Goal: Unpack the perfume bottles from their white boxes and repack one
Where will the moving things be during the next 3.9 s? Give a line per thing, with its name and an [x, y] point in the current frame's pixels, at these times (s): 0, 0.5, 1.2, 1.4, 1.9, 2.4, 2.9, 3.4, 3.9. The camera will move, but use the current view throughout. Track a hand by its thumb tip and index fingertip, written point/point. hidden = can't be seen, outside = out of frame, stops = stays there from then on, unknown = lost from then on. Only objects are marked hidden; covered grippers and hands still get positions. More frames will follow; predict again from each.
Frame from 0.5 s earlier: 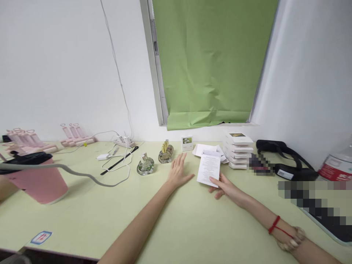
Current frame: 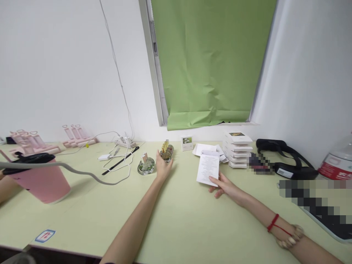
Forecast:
yellowish perfume bottle with gold cap: [166, 154] [166, 153] [179, 154] [183, 153] stops
pink perfume bottle with gold cap: hidden hidden [167, 150] [167, 150] [167, 150] [166, 151] [169, 157] [187, 165] [188, 164]
left hand: [172, 159]/[159, 149] [172, 156]/[161, 149] [179, 161]/[172, 151] [179, 161]/[170, 152] [169, 155]/[162, 146] [168, 154]/[164, 152] [174, 160]/[169, 160] [186, 168]/[185, 161] [189, 167]/[187, 163]
right hand: [209, 177]/[209, 171] [209, 177]/[209, 171] [209, 178]/[207, 173] [209, 178]/[207, 173] [209, 178]/[207, 172] [208, 178]/[206, 172] [208, 176]/[207, 173] [210, 180]/[210, 171] [213, 176]/[214, 164]

